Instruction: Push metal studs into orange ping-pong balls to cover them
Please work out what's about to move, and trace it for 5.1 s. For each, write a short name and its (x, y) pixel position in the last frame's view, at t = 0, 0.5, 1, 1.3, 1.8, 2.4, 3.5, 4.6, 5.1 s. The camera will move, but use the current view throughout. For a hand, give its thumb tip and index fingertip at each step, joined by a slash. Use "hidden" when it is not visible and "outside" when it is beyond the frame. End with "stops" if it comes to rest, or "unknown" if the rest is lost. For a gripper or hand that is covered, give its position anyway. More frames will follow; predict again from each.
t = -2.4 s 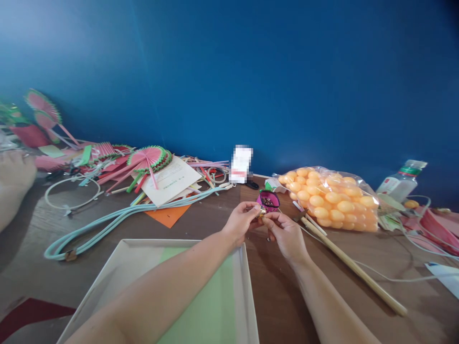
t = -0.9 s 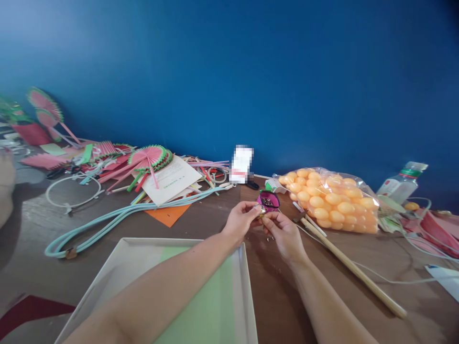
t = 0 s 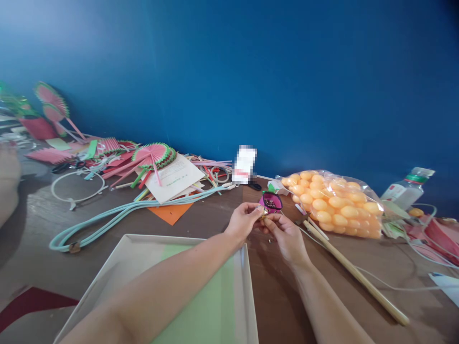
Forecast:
left hand: (264, 207)/(261, 207) (265, 207)/(262, 208) (265, 207)/(261, 207) (265, 209)/(261, 207) (264, 205)/(260, 209) (266, 207)/(263, 210) (256, 205)/(257, 209) stops
right hand: (265, 219)/(265, 219) (265, 220)/(265, 220) (265, 219)/(269, 221) (265, 218)/(268, 220) (265, 220)/(268, 218) (265, 220)/(271, 219) (281, 230)/(282, 235) (277, 222)/(277, 223) (269, 221)/(270, 224)

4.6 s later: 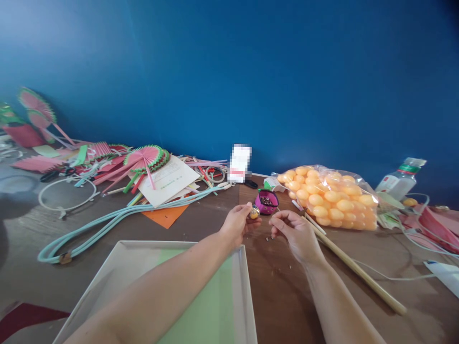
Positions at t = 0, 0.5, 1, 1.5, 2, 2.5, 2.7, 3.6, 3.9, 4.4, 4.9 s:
left hand: (252, 203)/(252, 209) (251, 202)/(253, 209) (254, 203)/(255, 210) (256, 205)/(258, 208) (261, 208)/(259, 207) (261, 207)/(259, 208) (262, 208)/(258, 208) (263, 207)/(258, 209) (263, 208)/(259, 209) stops
right hand: (273, 219)/(273, 221) (265, 219)/(266, 222) (263, 219)/(263, 217) (265, 218)/(265, 217) (267, 217)/(268, 216) stops

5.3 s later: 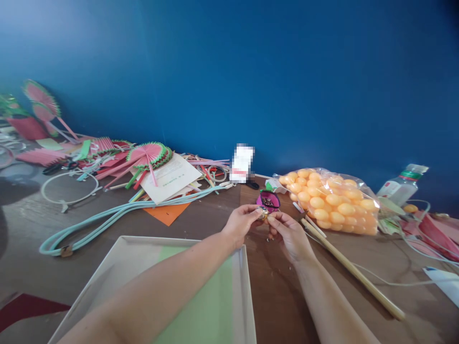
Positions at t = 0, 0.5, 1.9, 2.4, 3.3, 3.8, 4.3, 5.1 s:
left hand: (266, 209)/(264, 209) (266, 210)/(263, 208) (270, 211)/(266, 212) (267, 211)/(265, 215) (256, 204)/(260, 210) (256, 204)/(260, 211) (256, 205)/(260, 211) (261, 210)/(263, 206)
right hand: (269, 218)/(270, 219) (269, 218)/(270, 219) (278, 215)/(276, 210) (279, 226)/(279, 229) (279, 219)/(279, 218) (278, 218)/(277, 220) (277, 218)/(277, 217) (268, 218)/(269, 217)

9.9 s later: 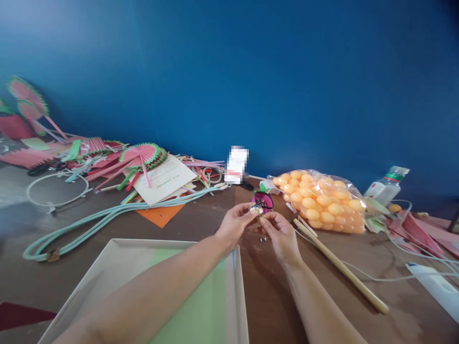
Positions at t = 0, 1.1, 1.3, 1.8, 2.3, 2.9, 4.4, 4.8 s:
left hand: (260, 210)/(258, 205) (251, 205)/(253, 201) (256, 208)/(255, 203) (258, 210)/(259, 211) (260, 211)/(257, 209) (254, 210)/(251, 208) (249, 206)/(256, 210) (251, 207)/(257, 211)
right hand: (261, 218)/(263, 219) (267, 216)/(268, 212) (272, 214)/(273, 211) (277, 213)/(277, 211) (272, 214)/(273, 214) (268, 232)/(267, 235) (273, 220)/(273, 218) (267, 219)/(265, 219)

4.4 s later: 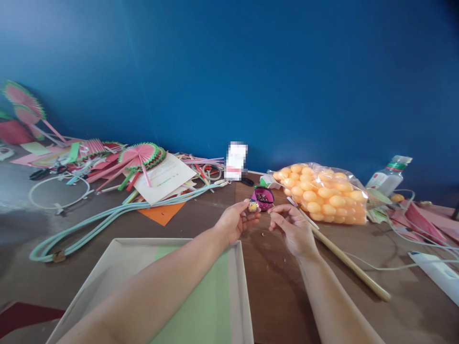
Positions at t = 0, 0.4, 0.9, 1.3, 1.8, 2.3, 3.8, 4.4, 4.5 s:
left hand: (249, 201)/(256, 205) (251, 202)/(257, 206) (254, 204)/(258, 203) (257, 205)/(255, 201) (257, 206)/(257, 202) stops
right hand: (273, 214)/(274, 212) (267, 213)/(266, 213) (265, 215)/(265, 212) stops

